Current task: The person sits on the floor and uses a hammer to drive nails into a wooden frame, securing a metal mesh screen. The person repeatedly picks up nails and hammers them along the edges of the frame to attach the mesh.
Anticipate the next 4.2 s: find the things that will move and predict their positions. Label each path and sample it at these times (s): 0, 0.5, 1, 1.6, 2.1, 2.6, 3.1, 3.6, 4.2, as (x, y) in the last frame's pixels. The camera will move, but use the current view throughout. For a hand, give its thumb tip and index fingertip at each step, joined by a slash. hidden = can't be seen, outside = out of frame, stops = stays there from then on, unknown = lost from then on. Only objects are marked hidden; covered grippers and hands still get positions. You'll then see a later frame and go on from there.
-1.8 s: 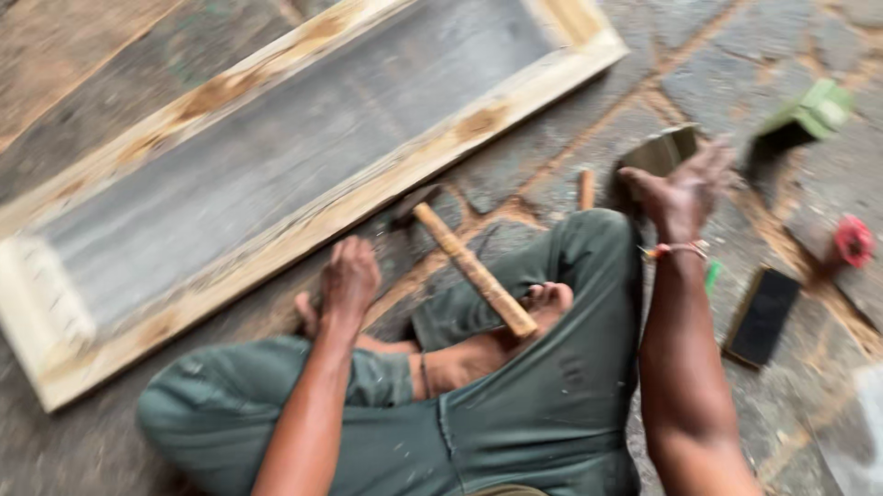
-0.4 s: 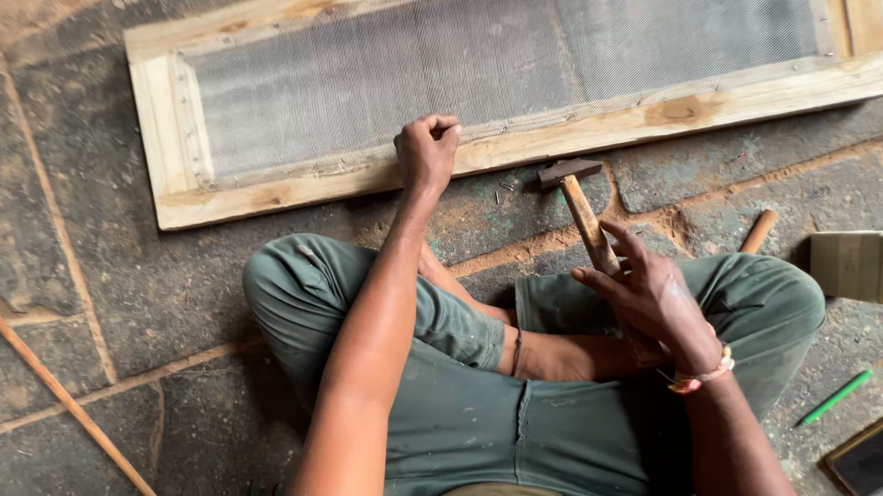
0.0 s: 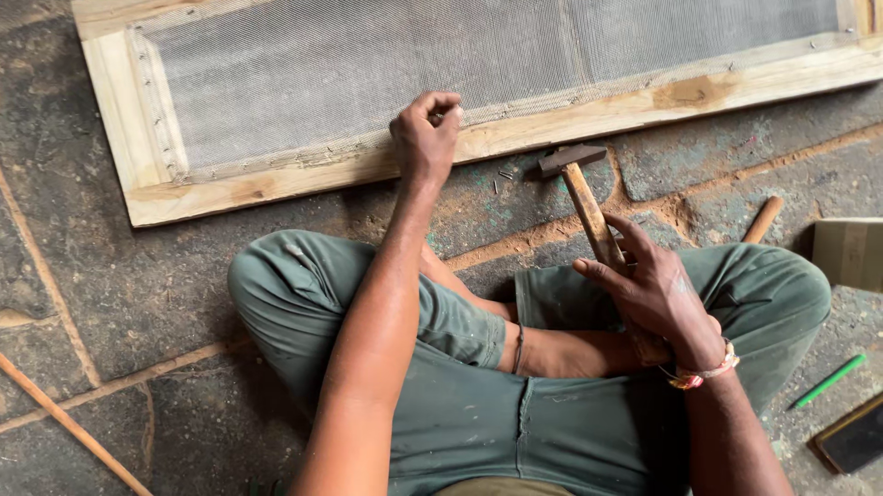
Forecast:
wooden-handled hammer: (599, 237) (599, 240) (597, 237) (528, 169) (529, 171) (517, 168) (518, 152) (524, 153) (510, 124)
left hand: (455, 109)/(456, 102) (450, 114)/(446, 101) (451, 116)/(445, 106) (451, 111)/(438, 106) (444, 112)/(440, 99) (449, 112)/(437, 103) (403, 102)/(384, 83) stops
right hand: (580, 267)/(609, 215) (583, 267)/(606, 217) (592, 261)/(602, 230) (526, 221)/(534, 166) (519, 219)/(528, 167) (511, 213)/(511, 164) (510, 208)/(513, 163) (507, 213)/(504, 170) (506, 187)/(485, 135)

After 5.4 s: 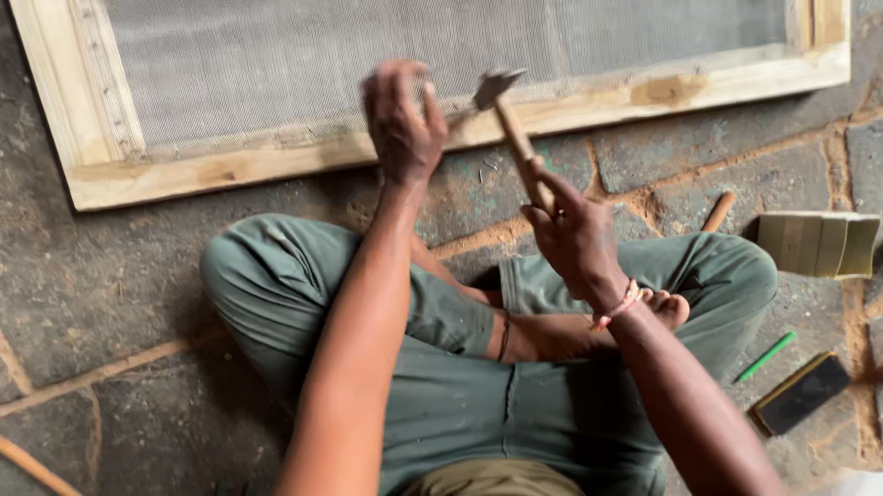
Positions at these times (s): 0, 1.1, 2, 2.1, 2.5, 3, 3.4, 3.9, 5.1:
wooden-handled hammer: (527, 163) (653, 202) (654, 203) (656, 201) (650, 197) (650, 198) (650, 197) (625, 146) (593, 130)
small metal nail: hidden hidden (512, 157) (521, 146) (532, 88) (527, 91) (525, 92) (532, 90) hidden
left hand: (429, 84)/(417, 66) (482, 170)/(483, 168) (511, 171)/(513, 159) (520, 152)/(519, 142) (538, 84)/(530, 82) (538, 86)/(523, 90) (536, 82)/(520, 91) (537, 84)/(523, 90) (508, 86)/(515, 57)
right hand: (531, 212)/(537, 165) (646, 208)/(664, 174) (645, 207)/(659, 179) (648, 206)/(660, 177) (644, 203)/(656, 173) (643, 203)/(654, 175) (641, 202)/(653, 173) (609, 202)/(641, 155) (581, 191)/(599, 144)

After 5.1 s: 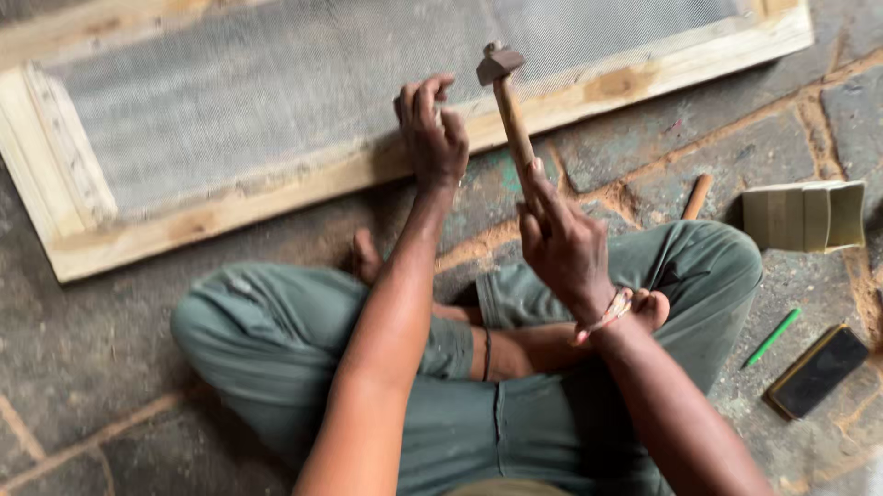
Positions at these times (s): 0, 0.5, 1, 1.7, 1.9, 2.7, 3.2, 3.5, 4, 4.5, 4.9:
wooden-handled hammer: (521, 149) (526, 125) (533, 149) (532, 170) (554, 159) (772, 100) (792, 101) (757, 87) (722, 92) (713, 102) (712, 100)
wooden frame with mesh screen: (393, 83) (393, 83) (393, 83) (393, 83) (393, 83) (439, 72) (433, 86) (335, 93) (315, 88) (313, 98) (313, 98)
small metal nail: hidden hidden hidden hidden hidden hidden hidden (514, 186) (563, 94) (570, 98) (562, 102)
left hand: (443, 116)/(444, 88) (445, 118)/(447, 85) (444, 122)/(443, 85) (438, 120)/(436, 85) (431, 117)/(429, 83) (482, 201)/(479, 201) (487, 207)/(487, 209) (512, 189)/(518, 180) (568, 95)/(561, 83) (574, 95)/(561, 100) (570, 95)/(555, 108)
right hand: (524, 209)/(529, 162) (551, 174)/(521, 112) (554, 195)/(538, 156) (549, 214)/(537, 170) (563, 218)/(563, 167) (818, 57)/(836, 46) (822, 69)/(871, 37) (745, 85)/(763, 74) (710, 99)/(721, 86) (704, 97)/(716, 88) (701, 99)/(715, 92)

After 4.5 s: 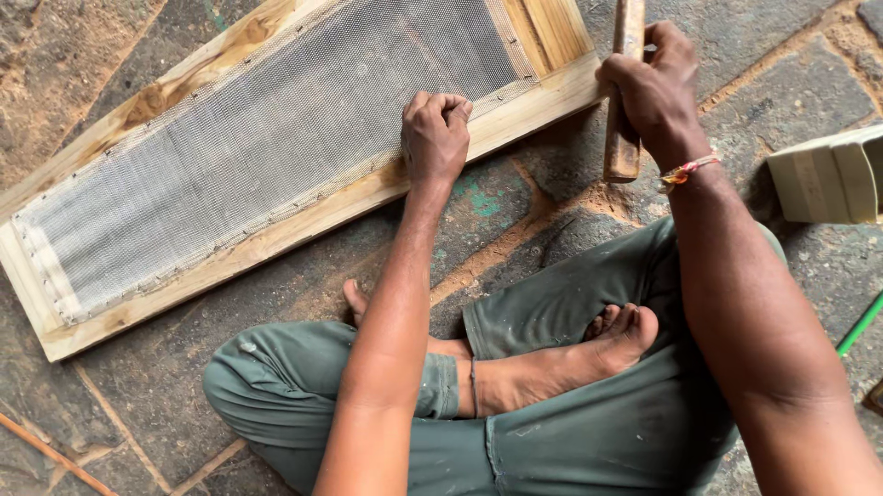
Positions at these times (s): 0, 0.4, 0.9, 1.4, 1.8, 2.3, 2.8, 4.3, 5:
wooden-handled hammer: (626, 69) (622, 67) (506, 124) (462, 152) (467, 158) (468, 165) (468, 157) (468, 179) (540, 194)
left hand: (468, 103)/(459, 110) (467, 103)/(459, 119) (458, 105)/(454, 118) (450, 106)/(443, 117) (416, 126)/(411, 105) (408, 145)/(402, 118) (414, 139)/(408, 110) (411, 152)/(402, 122) (411, 226)/(413, 228)
right hand: (610, 68)/(628, 51) (606, 72)/(626, 56) (521, 192)/(530, 137) (487, 205)/(472, 150) (489, 202)/(474, 151) (482, 202)/(474, 153) (481, 196)/(472, 142) (484, 228)/(466, 182) (526, 221)/(544, 162)

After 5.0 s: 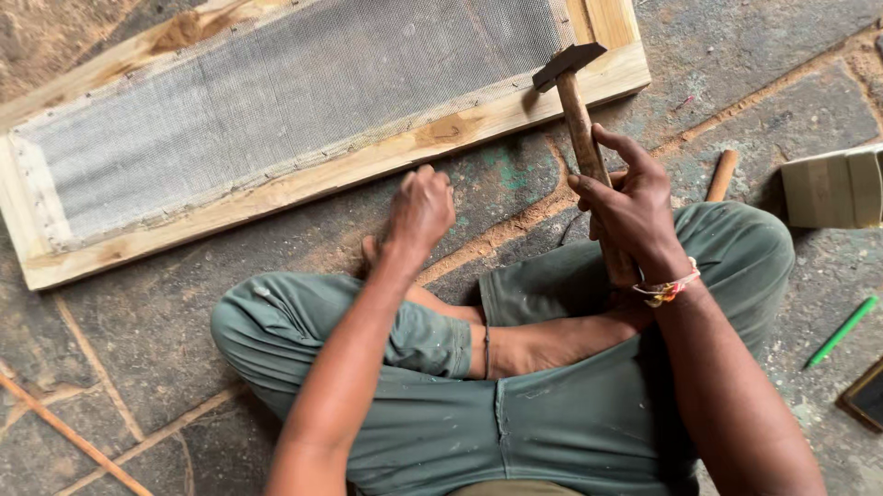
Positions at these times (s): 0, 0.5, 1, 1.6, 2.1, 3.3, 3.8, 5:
wooden-handled hammer: (589, 158) (605, 156) (602, 154) (596, 153) (598, 152) (605, 147) (554, 119) (477, 129)
small metal nail: hidden hidden (365, 121) (375, 117) (375, 117) (434, 96) (433, 95) hidden
left hand: (440, 191)/(441, 193) (452, 180)/(449, 175) (364, 123)/(367, 115) (376, 122)/(370, 103) (377, 123)/(374, 108) (433, 93)/(430, 83) (431, 93)/(424, 82) (408, 107)/(388, 69)
right hand: (574, 182)/(595, 129) (590, 178)/(607, 131) (586, 171)/(596, 129) (582, 163)/(593, 125) (581, 164)/(592, 126) (589, 159)/(599, 119) (543, 168)/(552, 105) (470, 177)/(462, 126)

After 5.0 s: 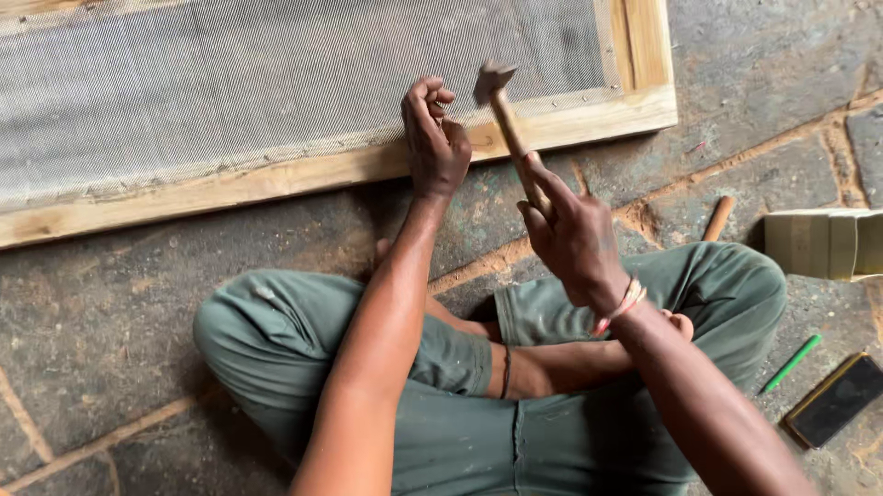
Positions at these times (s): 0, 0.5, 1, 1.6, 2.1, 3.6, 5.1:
wooden-handled hammer: (521, 154) (529, 163) (536, 167) (535, 167) (542, 288) (590, 355) (590, 355)
small cardboard box: (824, 244) (824, 244) (824, 244) (824, 244) (824, 244) (824, 244) (505, 231)
left hand: (447, 117)/(441, 74) (449, 116)/(445, 72) (451, 120)/(449, 76) (452, 124)/(448, 79) (525, 67)/(500, 7) (447, 184)/(410, 153) (468, 253)/(471, 186)
right hand: (524, 202)/(531, 150) (532, 191)/(536, 143) (544, 199)/(538, 147) (538, 216)/(539, 166) (527, 302)/(532, 265) (875, 285)/outside (550, 212)/(528, 216)

